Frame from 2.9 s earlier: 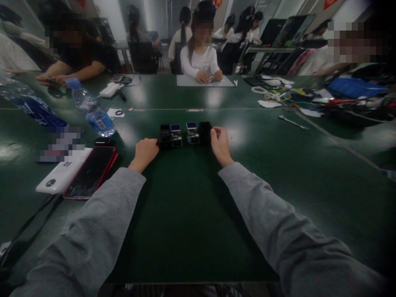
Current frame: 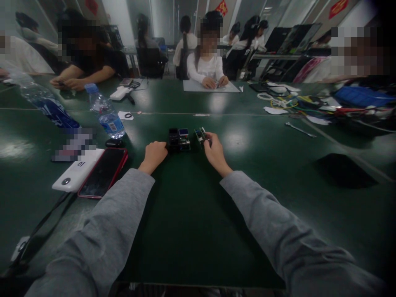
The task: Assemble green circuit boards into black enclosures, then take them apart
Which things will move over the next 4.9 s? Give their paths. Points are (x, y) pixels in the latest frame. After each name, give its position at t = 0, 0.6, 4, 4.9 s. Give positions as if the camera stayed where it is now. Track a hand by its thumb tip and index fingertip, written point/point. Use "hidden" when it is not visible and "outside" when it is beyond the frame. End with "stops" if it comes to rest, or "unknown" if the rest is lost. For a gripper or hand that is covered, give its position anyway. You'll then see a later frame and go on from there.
black plastic enclosure: (344, 170) (344, 170) (303, 155) (203, 134)
green circuit board with display: (202, 136) (204, 137) (308, 152) (204, 131)
right hand: (206, 141)/(204, 134) (203, 143)/(206, 134) (292, 157)/(305, 148) (205, 148)/(206, 134)

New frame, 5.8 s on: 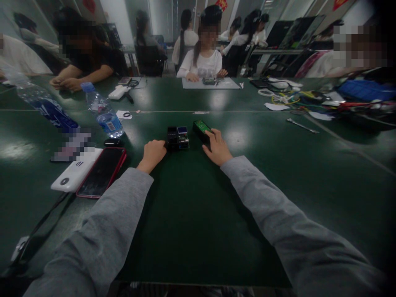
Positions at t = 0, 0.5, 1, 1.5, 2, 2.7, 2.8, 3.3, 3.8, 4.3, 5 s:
right hand: (204, 146)/(205, 131) (204, 146)/(205, 131) (205, 145)/(203, 132) (194, 152)/(191, 147) (188, 157)/(184, 143) (188, 157)/(185, 145) (188, 157)/(185, 145) (188, 156)/(187, 146) (189, 156)/(187, 146) (189, 155)/(188, 146) (191, 152)/(190, 146)

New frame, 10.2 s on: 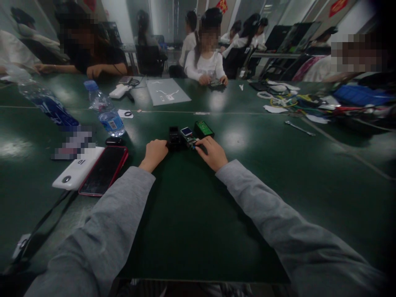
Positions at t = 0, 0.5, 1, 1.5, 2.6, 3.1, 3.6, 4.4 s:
green circuit board with display: (189, 138) (188, 138) (189, 138) (189, 137) (202, 152) (322, 169) (324, 169) (331, 170)
right hand: (197, 148)/(196, 145) (199, 147)/(197, 145) (199, 147)/(198, 144) (198, 147)/(199, 144) (212, 159)/(216, 160) (314, 174)/(335, 178) unknown

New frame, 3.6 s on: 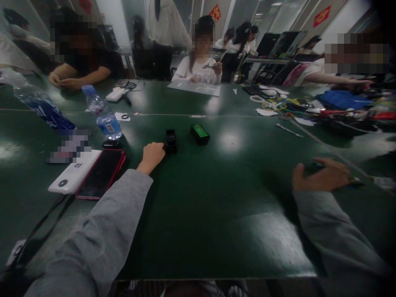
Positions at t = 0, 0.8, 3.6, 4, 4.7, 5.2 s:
black plastic enclosure: (171, 141) (174, 146) (291, 170) (187, 152) (177, 143) (176, 142)

